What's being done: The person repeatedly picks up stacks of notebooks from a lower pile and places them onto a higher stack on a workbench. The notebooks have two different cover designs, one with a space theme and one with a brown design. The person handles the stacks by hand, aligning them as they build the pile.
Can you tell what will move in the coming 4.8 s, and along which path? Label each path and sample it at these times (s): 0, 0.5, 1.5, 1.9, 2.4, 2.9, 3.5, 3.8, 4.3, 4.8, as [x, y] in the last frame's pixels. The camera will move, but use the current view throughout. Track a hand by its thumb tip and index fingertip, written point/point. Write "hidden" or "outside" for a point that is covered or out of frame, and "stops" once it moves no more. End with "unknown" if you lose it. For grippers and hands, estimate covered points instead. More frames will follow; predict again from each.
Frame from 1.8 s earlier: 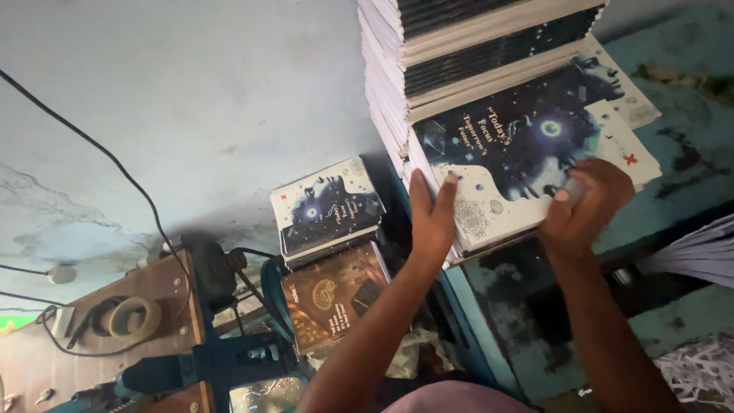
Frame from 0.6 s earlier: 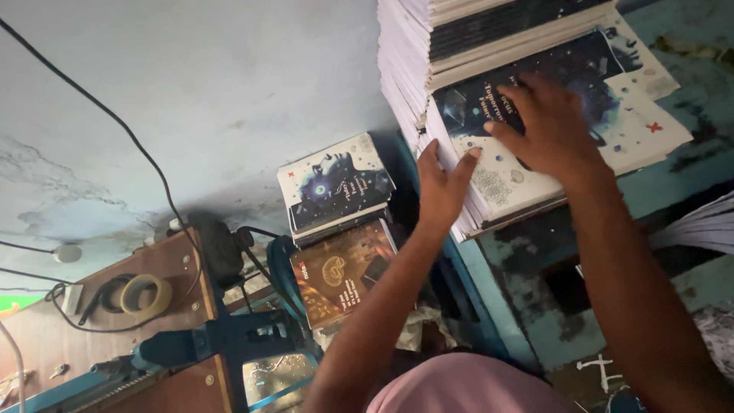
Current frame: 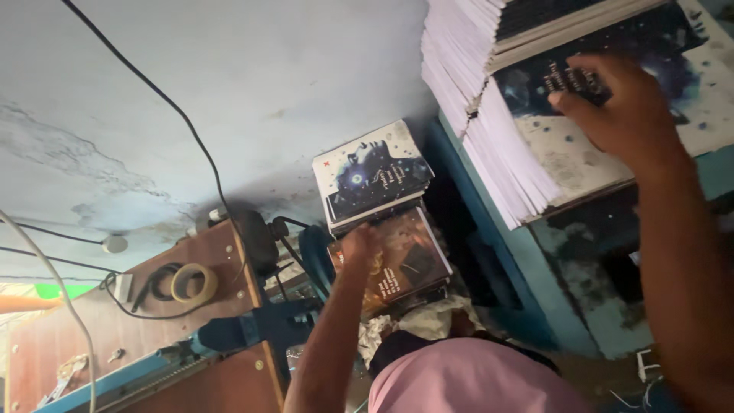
bundle of space-themed notebooks: [373, 173] [373, 173] [372, 176] [372, 174] [377, 175] [378, 178] [378, 206] [380, 220] [356, 198] [442, 113]
left hand: [366, 221]/[366, 222] [344, 237]/[338, 229] [326, 221]/[332, 218] [330, 221]/[338, 220] [345, 225]/[351, 229] [347, 219]/[353, 235] [343, 244]/[350, 240] [335, 250]/[339, 249] [297, 235]/[302, 229] [353, 171]/[340, 151]
right hand: [553, 105]/[572, 63] [406, 186]/[410, 175] [416, 175]/[427, 171] [417, 172]/[419, 176] [419, 170]/[426, 173] [421, 188]/[430, 186] [424, 204]/[424, 206] [425, 225]/[421, 224] [422, 210]/[416, 185] [522, 143]/[533, 110]

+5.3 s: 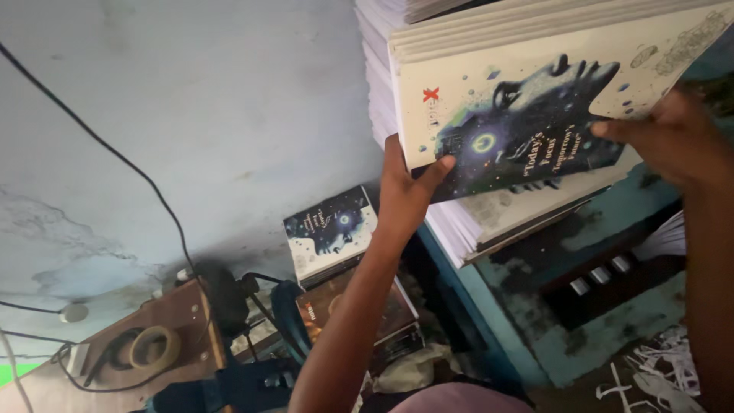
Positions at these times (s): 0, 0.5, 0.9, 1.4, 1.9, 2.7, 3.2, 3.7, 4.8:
bundle of space-themed notebooks: [533, 109] [555, 120] [553, 119] [546, 114] [549, 117] [572, 125] [561, 140] [560, 135] [560, 132]
left hand: [448, 160]/[421, 137] [477, 160]/[433, 120] [473, 154]/[446, 122] [457, 157]/[442, 133] [448, 166]/[439, 138] [487, 153]/[482, 171] [484, 166]/[479, 185] [484, 169]/[475, 189] [484, 171]/[480, 186]
right hand: [596, 131]/[595, 94] [603, 134]/[612, 75] [609, 127]/[606, 88] [608, 128]/[606, 95] [607, 129]/[605, 105] [652, 90]/[645, 104] [623, 117]/[622, 122] [673, 75]/[672, 81] [579, 163]/[585, 136]

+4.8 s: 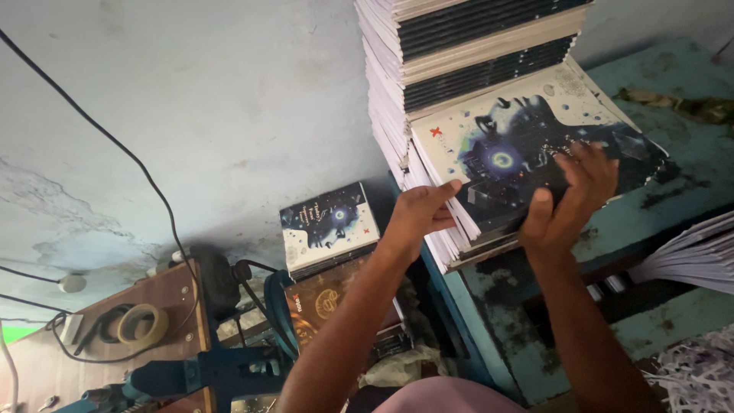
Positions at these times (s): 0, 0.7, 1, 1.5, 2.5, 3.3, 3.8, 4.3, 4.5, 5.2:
bundle of space-themed notebooks: [531, 153] [532, 151] [529, 149] [524, 148] [526, 157] [531, 174] stops
left hand: [456, 184]/[456, 198] [454, 180]/[456, 196] [452, 178]/[455, 191] [447, 173]/[430, 204] [469, 192]/[467, 166] [446, 192]/[450, 169] [361, 212]/[371, 207] [334, 264]/[341, 258] [320, 282]/[327, 277] [298, 318]/[302, 312]
right hand: [545, 188]/[556, 159] [664, 166]/[661, 134] [675, 155]/[644, 138] [625, 142]/[632, 141] [500, 153]/[528, 97] [547, 150]/[562, 153] [508, 169]/[517, 157] [377, 283]/[378, 275] [383, 286]/[389, 278] [387, 306]/[393, 308]

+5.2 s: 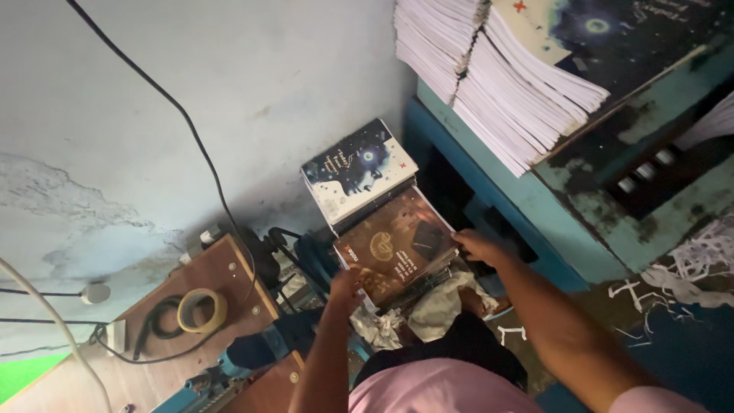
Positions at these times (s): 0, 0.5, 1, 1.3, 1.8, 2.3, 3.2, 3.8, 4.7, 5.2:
bundle of brown notebooks: [397, 247] [397, 247] [396, 247] [395, 258] [397, 269] [396, 252] [396, 209] [405, 230] [412, 238] [510, 151]
left hand: [361, 266]/[360, 262] [362, 270]/[365, 272] [366, 274]/[372, 277] [363, 274]/[367, 282] [359, 287]/[366, 294] [348, 264]/[356, 266] [342, 226]/[341, 217] [381, 236]/[362, 217] [378, 215]/[381, 183] [461, 150]/[443, 111]
right hand: [448, 231]/[449, 236] [443, 222]/[444, 229] [439, 233]/[449, 243] [436, 249]/[455, 267] [446, 270]/[447, 272] [446, 242]/[448, 247] [462, 234]/[450, 224] [434, 244]/[442, 179] [453, 263]/[454, 222] [544, 203]/[550, 162]

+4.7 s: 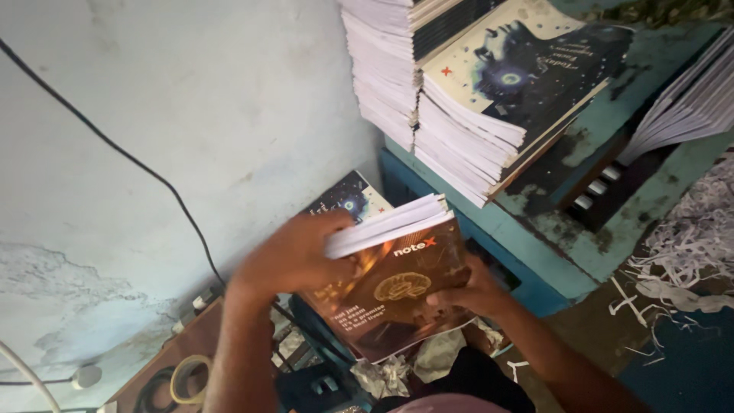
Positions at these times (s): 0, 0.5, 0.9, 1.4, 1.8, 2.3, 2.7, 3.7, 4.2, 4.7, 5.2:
bundle of brown notebooks: [388, 285] [446, 209] [537, 57] [522, 28] [517, 44] [520, 51] [547, 26] [545, 60] [532, 72] [524, 72] [525, 69]
left hand: [350, 270]/[350, 239] [412, 203]/[396, 168] [496, 14]/outside outside outside outside outside [466, 49]/[469, 68] [464, 56]/[459, 71] [456, 61]/[456, 66] [413, 66]/[413, 87]
right hand: [436, 301]/[432, 260] [503, 235]/[504, 197] [603, 70]/[642, 12] [598, 29]/outside [606, 21]/outside [609, 24]/outside [619, 31]/outside [604, 30]/[592, 34] [586, 46]/[573, 56] [601, 42]/[618, 106] [620, 34]/[598, 85]

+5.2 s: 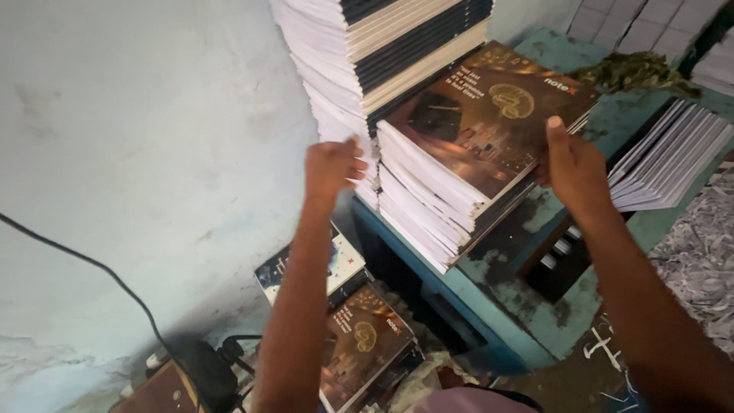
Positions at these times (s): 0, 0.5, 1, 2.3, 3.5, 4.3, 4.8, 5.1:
bundle of space-themed notebooks: [315, 266] [315, 266] [315, 266] [289, 279] [291, 316] [286, 335] [261, 353] [246, 334]
left hand: [355, 139]/[360, 156] [297, 224]/[301, 228] [274, 292]/[281, 291] [287, 302]/[288, 316] [323, 349]/[326, 340] [283, 380]/[297, 377] [269, 344]/[290, 343] [259, 321]/[270, 305]
right hand: [554, 120]/[541, 162] [533, 151]/[551, 168] [415, 233]/[430, 235] [381, 328]/[395, 326] [339, 306]/[343, 301] [333, 325]/[339, 311] [317, 349]/[323, 320] [317, 324]/[324, 270]

